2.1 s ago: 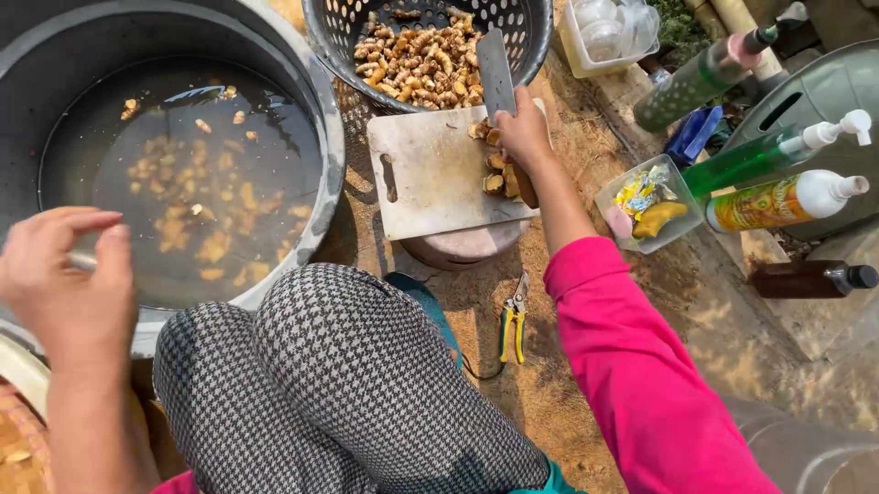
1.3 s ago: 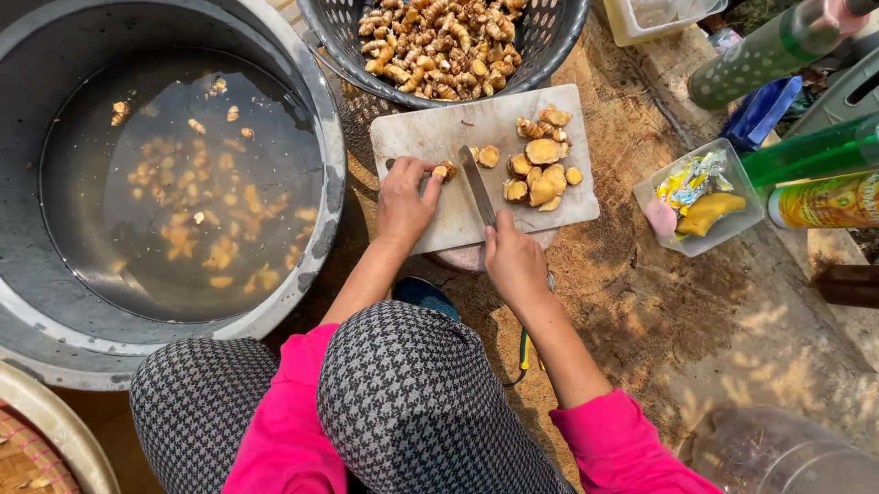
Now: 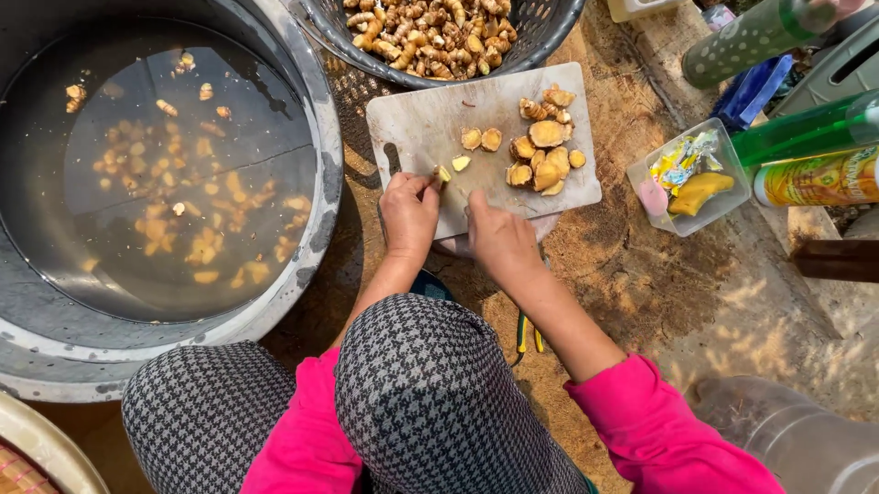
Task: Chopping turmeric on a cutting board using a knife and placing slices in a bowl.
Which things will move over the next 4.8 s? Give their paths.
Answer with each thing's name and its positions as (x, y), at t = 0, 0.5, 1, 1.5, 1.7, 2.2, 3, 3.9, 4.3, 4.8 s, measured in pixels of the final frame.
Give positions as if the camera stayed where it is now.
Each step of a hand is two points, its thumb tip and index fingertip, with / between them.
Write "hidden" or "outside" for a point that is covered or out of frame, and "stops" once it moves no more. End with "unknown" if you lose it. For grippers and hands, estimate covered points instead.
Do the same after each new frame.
cleaver knife with wooden handle: (459, 189) (423, 154) (437, 189) (434, 177) (434, 185) (439, 168) (436, 158) (454, 151) (459, 174) (452, 171)
right hand: (472, 214)/(480, 209) (460, 200)/(460, 190) (473, 234)/(474, 226) (463, 214)/(472, 206) (468, 227)/(472, 222) (457, 211)/(468, 205) (455, 201)/(468, 194) (461, 187)/(465, 181) (472, 213)/(486, 212) (464, 211)/(478, 209)

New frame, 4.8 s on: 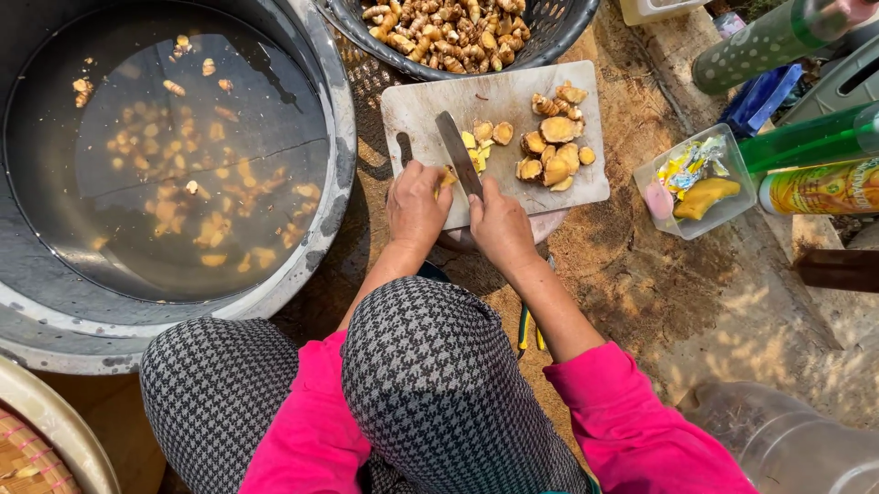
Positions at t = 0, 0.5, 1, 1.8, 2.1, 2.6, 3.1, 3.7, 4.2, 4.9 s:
cleaver knife with wooden handle: (460, 156) (454, 154) (437, 127) (469, 135) (454, 175) (440, 143) (433, 156) (506, 194) (483, 198) (478, 179)
bunch of thin turmeric slices: (477, 151) (477, 151) (477, 151) (477, 151) (477, 151) (477, 151) (477, 151) (476, 170) (471, 159) (441, 183)
left hand: (446, 184)/(442, 178) (444, 168)/(438, 169) (438, 169)/(439, 166) (427, 184)/(425, 177) (438, 185)/(436, 185) (437, 187)/(435, 188) (436, 187)/(433, 189) (458, 231)/(443, 154) (452, 168)/(464, 139) (224, 154)/(229, 129)
right hand: (470, 197)/(484, 196) (464, 196)/(476, 195) (461, 169)/(470, 165) (471, 182)/(479, 180) (461, 217)/(473, 214) (456, 189)/(467, 185) (449, 197)/(460, 194) (513, 226)/(510, 225) (486, 226)/(482, 229) (490, 211)/(489, 211)

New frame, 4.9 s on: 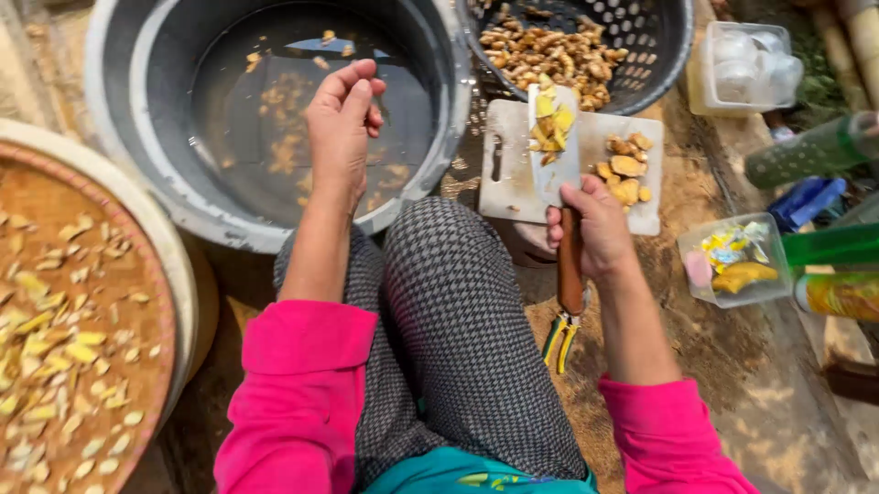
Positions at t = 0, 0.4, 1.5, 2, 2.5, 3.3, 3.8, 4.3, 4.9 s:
cleaver knife with wooden handle: (556, 158) (23, 272) (550, 242) (590, 146) (568, 179) (562, 172) (548, 145) (545, 147) (548, 154)
bunch of thin turmeric slices: (551, 123) outside hidden hidden hidden hidden hidden hidden hidden
round turmeric slice: (569, 141) (569, 141) (569, 141) (577, 148) (537, 179) (550, 182) hidden hidden hidden
left hand: (368, 88)/(375, 72) (107, 390)/(102, 373) (485, 206)/(499, 191) (388, 145)/(389, 139) (147, 184)/(151, 163) (547, 184)/(548, 176) (544, 182)/(544, 178) (541, 183)/(540, 183) (543, 184)/(540, 184)
right hand: (560, 186)/(559, 188) (101, 290)/(102, 281) (561, 268)/(556, 266) (589, 187)/(596, 181) (574, 217)/(581, 211) (563, 210)/(573, 213) (561, 195)/(566, 187) stops

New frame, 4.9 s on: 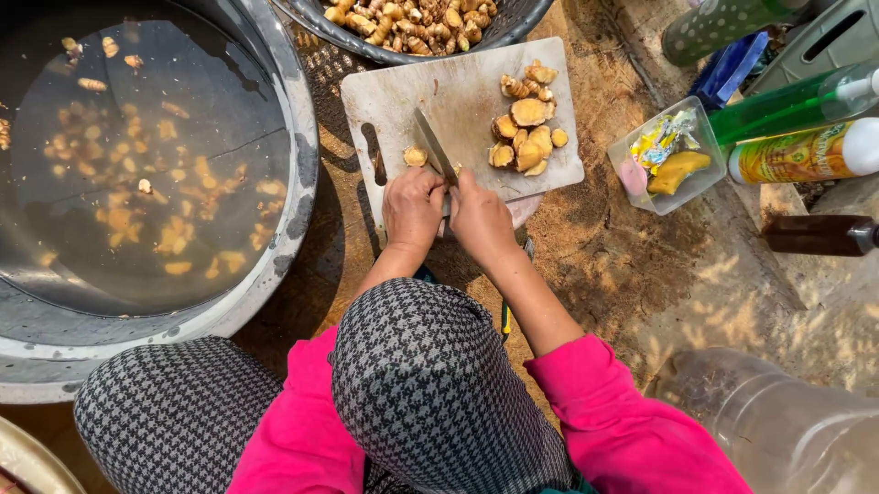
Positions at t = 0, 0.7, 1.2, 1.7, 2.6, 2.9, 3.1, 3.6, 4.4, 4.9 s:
cleaver knife with wooden handle: (437, 150) (468, 128) (445, 166) (426, 172) (604, 250) (792, 340) outside outside (485, 231) (422, 195)
white plastic cutting board: (461, 132) (461, 132) (461, 132) (461, 132) (461, 132) (461, 132) (461, 132) (461, 132) (459, 150) (453, 139)
round turmeric slice: (415, 156) (415, 156) (426, 172) (427, 165) (410, 182) (410, 182) (410, 182) (410, 182) (410, 182) (403, 177)
left hand: (441, 185)/(438, 187) (431, 177)/(429, 173) (426, 183)/(416, 176) (419, 190)/(418, 190) (441, 119)/(431, 118) (605, 167)/(576, 153) (821, 371)/(779, 351) (709, 398)/(701, 380) (388, 211)/(395, 197) (405, 210)/(404, 187)
right hand: (460, 190)/(468, 182) (465, 170)/(472, 158) (449, 207)/(459, 205) (453, 222)/(455, 212) (597, 285)/(598, 268) (711, 378)/(733, 349) (836, 426)/(865, 388) outside (495, 270)/(506, 258) (447, 229)/(451, 225)

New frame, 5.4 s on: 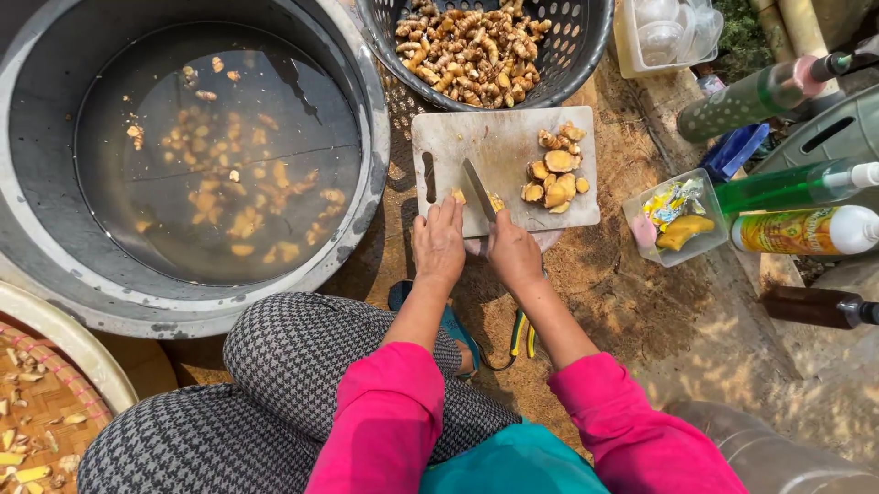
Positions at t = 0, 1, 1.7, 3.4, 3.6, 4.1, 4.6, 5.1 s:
cleaver knife with wooden handle: (479, 192) (454, 195) (484, 205) (613, 214) (632, 229) (611, 238) (501, 210) (483, 207)
round turmeric slice: (496, 203) (496, 203) (471, 200) hidden hidden hidden hidden hidden
knobby brown turmeric piece: hidden hidden hidden hidden hidden (530, 191) (480, 209) (472, 217)
left hand: (451, 226)/(454, 200) (455, 229)/(455, 219) (446, 208)/(453, 176) (68, 234)/(68, 196) (486, 191)/(479, 170) (532, 198)/(527, 190) (477, 211)/(473, 203) (479, 218)/(476, 218)
right hand: (489, 228)/(497, 223) (476, 223)/(481, 218) (486, 223)/(484, 232) (592, 244)/(594, 240) (613, 252)/(616, 252) (598, 262)/(596, 264) (518, 251)/(527, 246) (509, 242)/(513, 236)

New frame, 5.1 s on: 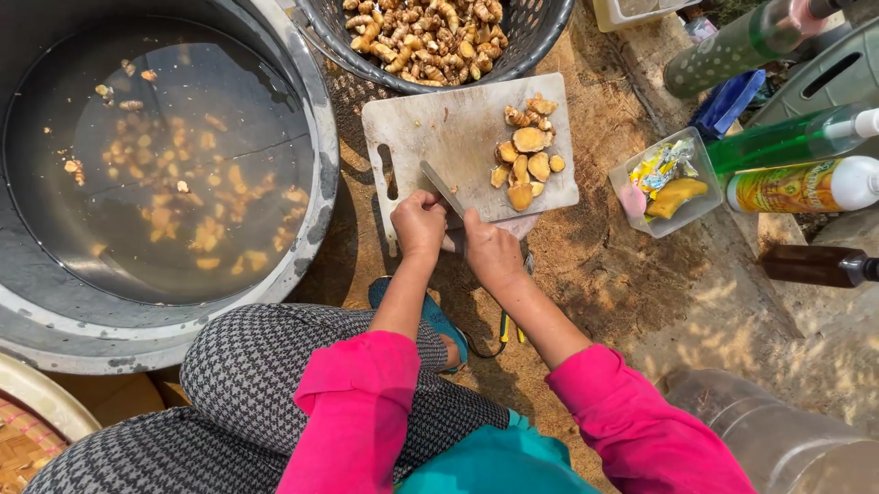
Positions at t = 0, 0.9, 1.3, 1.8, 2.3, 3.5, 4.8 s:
cleaver knife with wooden handle: (444, 191) (443, 182) (466, 202) (448, 205) (497, 172) (457, 209) (459, 190)
knobby brown turmeric piece: (435, 202) (447, 199) (450, 204) (438, 211) (454, 206) (455, 208) (455, 199)
right hand: (473, 226)/(477, 220) (471, 214)/(474, 209) (484, 237)/(495, 236) (482, 241)/(481, 234) (495, 210)/(497, 201) (473, 243)/(480, 236) (471, 227)/(481, 224)

